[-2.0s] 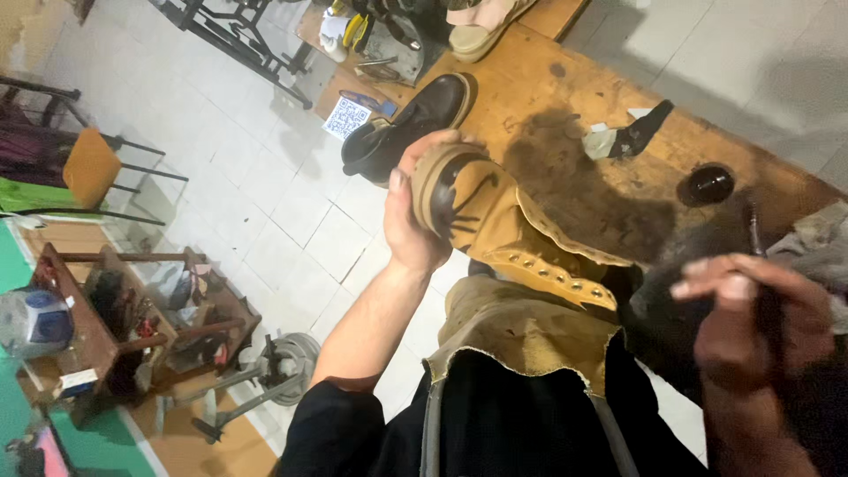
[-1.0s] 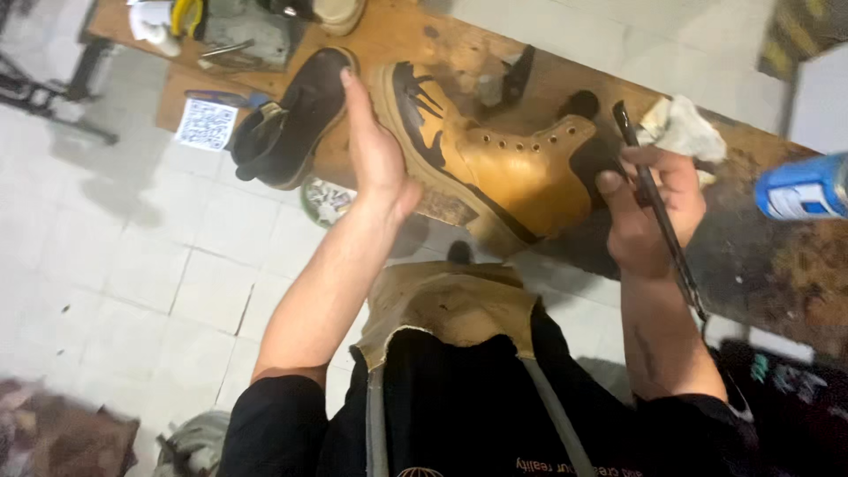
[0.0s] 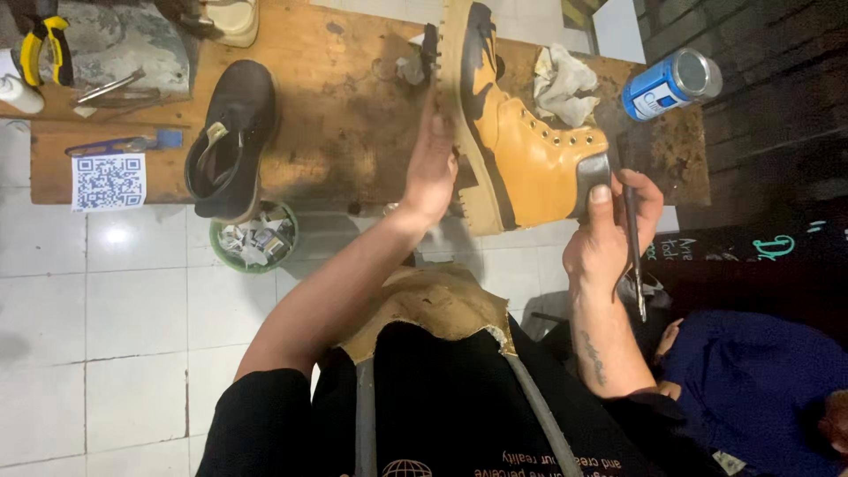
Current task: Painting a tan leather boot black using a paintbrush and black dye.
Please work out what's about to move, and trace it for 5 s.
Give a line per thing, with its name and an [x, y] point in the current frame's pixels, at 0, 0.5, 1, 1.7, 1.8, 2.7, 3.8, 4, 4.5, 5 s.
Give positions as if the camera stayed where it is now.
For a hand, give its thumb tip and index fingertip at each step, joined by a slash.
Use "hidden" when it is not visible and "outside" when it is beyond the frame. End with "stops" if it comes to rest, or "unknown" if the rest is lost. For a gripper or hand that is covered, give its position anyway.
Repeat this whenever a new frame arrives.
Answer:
tan leather boot: [519, 148] [461, 167] [439, 165] [364, 204] [357, 206] [375, 209] [441, 144] [449, 143] [441, 147] [443, 155]
black paintbrush: [633, 238] [580, 272] [536, 239] [629, 125] [598, 78] [537, 45] [608, 65] [595, 79] [586, 94] [592, 51]
left hand: [430, 118]/[429, 83] [397, 139]/[421, 133] [384, 118]/[420, 123] [324, 172]/[347, 158] [320, 177]/[343, 164] [335, 197]/[363, 182] [372, 125]/[395, 106] [380, 124]/[412, 113] [369, 124]/[406, 118] [373, 138]/[384, 158]
right hand: [606, 190]/[631, 181] [524, 268]/[583, 234] [496, 212]/[527, 186] [588, 98]/[589, 97] [570, 73]/[571, 69] [510, 48]/[507, 54] [556, 60]/[562, 44] [538, 71]/[542, 57] [541, 100]/[538, 72] [541, 52]/[538, 32]

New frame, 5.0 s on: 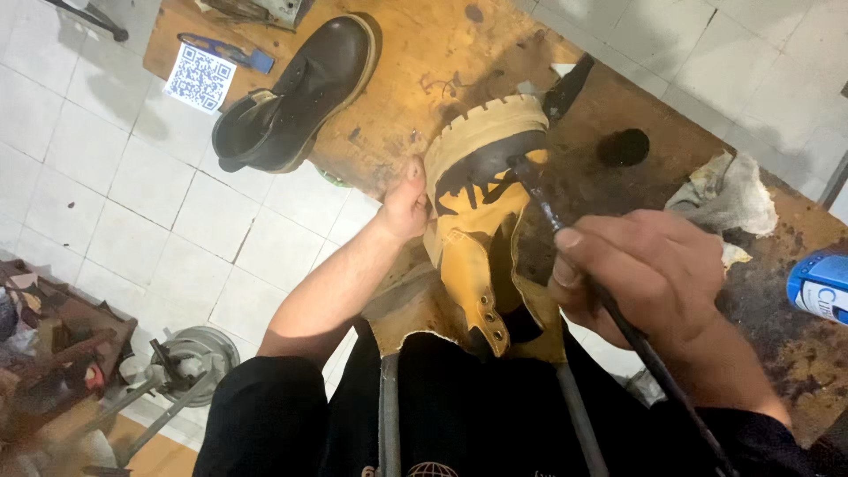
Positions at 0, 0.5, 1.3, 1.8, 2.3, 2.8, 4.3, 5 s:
black paintbrush: [619, 314] [614, 338] [584, 342] [607, 355] [609, 341] [579, 356] [611, 355] [605, 336]
left hand: [417, 169]/[417, 195] [429, 165]/[447, 179] [435, 168]/[467, 177] [441, 168]/[476, 146] [442, 167]/[480, 131] [455, 171]/[492, 127] [456, 174]/[488, 144] [426, 164]/[465, 166]
right hand: [565, 257]/[567, 238] [549, 289]/[551, 265] [526, 289]/[521, 266] [532, 286]/[533, 258] [523, 302]/[521, 267] [519, 303]/[519, 269] [543, 297]/[540, 267] [541, 281]/[539, 260]

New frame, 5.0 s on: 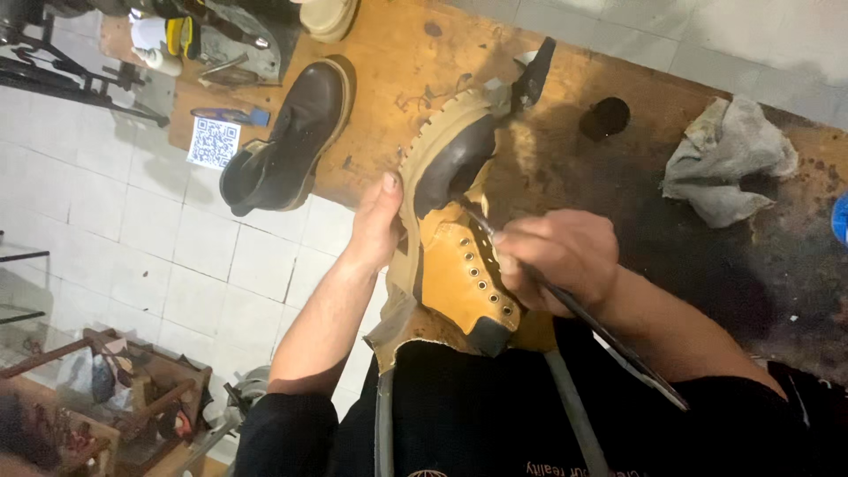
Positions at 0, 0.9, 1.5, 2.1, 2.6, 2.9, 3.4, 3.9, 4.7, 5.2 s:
tan leather boot: [450, 225] [388, 241] [426, 218] [488, 223] [497, 235] [486, 240] [483, 237] [469, 239] [484, 236] [475, 244]
black paintbrush: [572, 305] [750, 176] [661, 119] [708, 207] [616, 311] [598, 317] [582, 321] [581, 316] [634, 268] [657, 244]
left hand: [396, 176]/[436, 171] [304, 192]/[350, 181] [348, 177]/[416, 149] [390, 185]/[481, 138] [400, 198]/[503, 147] [394, 200]/[500, 148] [395, 194]/[498, 144] [375, 195]/[427, 164] [379, 210]/[493, 161] [363, 225]/[459, 168]
right hand: [504, 263]/[496, 242] [687, 154]/[688, 146] [625, 121]/[624, 120] [692, 212]/[680, 179] [548, 291]/[553, 271] [543, 297]/[542, 283] [530, 298]/[526, 281] [537, 283]/[524, 276] [533, 255]/[582, 274] [580, 236]/[565, 223]

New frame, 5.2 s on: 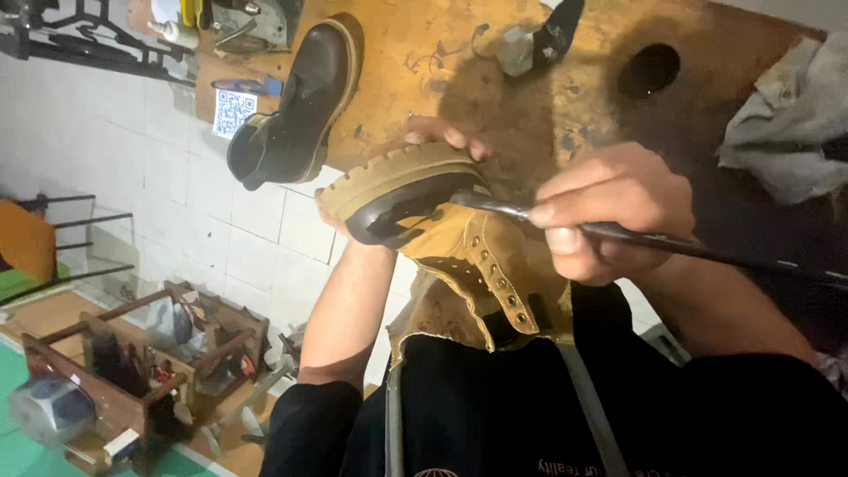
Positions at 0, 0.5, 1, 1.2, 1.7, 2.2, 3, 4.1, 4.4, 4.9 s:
tan leather boot: [444, 232] [444, 232] [430, 225] [432, 226] [428, 230] [421, 235] [419, 233] [449, 215] [444, 219] [438, 212]
black paintbrush: [649, 241] [614, 251] [610, 265] [597, 298] [590, 312] [571, 315] [538, 317] [565, 328] [510, 331] [499, 341]
left hand: [325, 210]/[420, 148] [390, 143]/[455, 141] [337, 167]/[413, 143] [320, 185]/[415, 134] [323, 192]/[417, 134] [311, 203]/[419, 140] [307, 200]/[418, 138] [354, 165]/[415, 127] [373, 152]/[420, 121] [372, 149]/[419, 114]
right hand: [557, 229]/[540, 212] [547, 237]/[540, 230] [525, 235]/[519, 225] [492, 237]/[483, 250] [497, 275]/[498, 259] [497, 282]/[498, 267] [478, 288]/[478, 267] [507, 288]/[496, 273] [463, 272]/[447, 264] [449, 291]/[437, 276]

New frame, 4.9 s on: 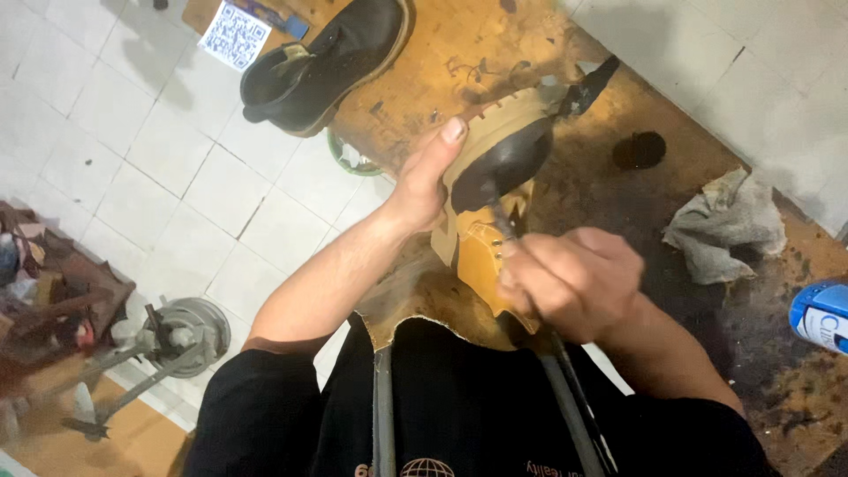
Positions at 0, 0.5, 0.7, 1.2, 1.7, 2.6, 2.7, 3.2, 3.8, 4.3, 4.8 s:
tan leather boot: [488, 205] [495, 209] [480, 205] [480, 205] [477, 208] [472, 204] [470, 204] [464, 211] [467, 214] [456, 217] [452, 217]
black paintbrush: [550, 331] [599, 300] [588, 305] [589, 299] [612, 293] [582, 292] [587, 297] [615, 292] [612, 277] [606, 271] [609, 258]
left hand: [456, 126]/[497, 112] [441, 112]/[520, 100] [418, 123]/[488, 102] [403, 124]/[505, 108] [401, 117]/[498, 98] [402, 114]/[485, 95] [406, 116]/[489, 100] [394, 128]/[473, 96] [394, 147]/[480, 105] [375, 159]/[470, 114] [374, 158]/[463, 115]
right hand: [501, 278]/[504, 259] [544, 248]/[553, 233] [534, 261]/[541, 241] [536, 247]/[544, 237] [547, 244]/[559, 234] [534, 252]/[535, 239] [535, 257]/[540, 246] [553, 252]/[550, 234] [544, 239]/[545, 222] [534, 231]/[528, 220] [523, 228]/[526, 206]

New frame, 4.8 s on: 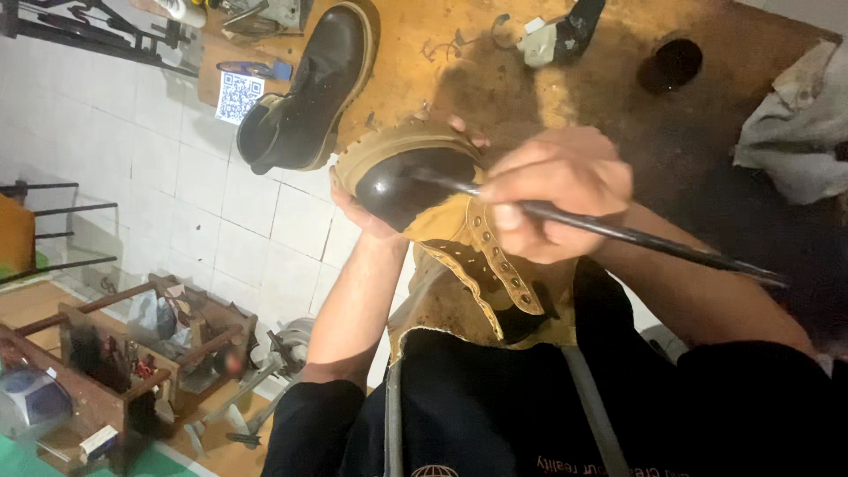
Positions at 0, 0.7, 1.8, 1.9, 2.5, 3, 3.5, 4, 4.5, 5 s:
tan leather boot: [437, 217] [417, 198] [435, 222] [447, 200] [397, 101] [447, 69] [494, 55] [513, 72] [510, 84] [516, 85]
black paintbrush: [596, 227] [606, 248] [588, 253] [632, 252] [828, 84] [758, 71] [773, 120] [644, 217] [639, 222] [639, 244]
left hand: [343, 183]/[418, 112] [295, 172]/[368, 110] [370, 207]/[412, 180] [360, 203]/[400, 161] [313, 139]/[354, 93] [381, 115]/[387, 78] [416, 111]/[418, 62] [428, 132]/[433, 80] [428, 148]/[435, 94] [437, 152]/[441, 95]
right hand: [497, 215]/[483, 196] [536, 256]/[542, 213] [537, 237]/[536, 244] [593, 217]/[586, 219] [760, 76]/[758, 80] [699, 62]/[701, 70] [814, 138]/[753, 125] [564, 219]/[536, 194] [564, 226]/[549, 214] [551, 236]/[538, 220]

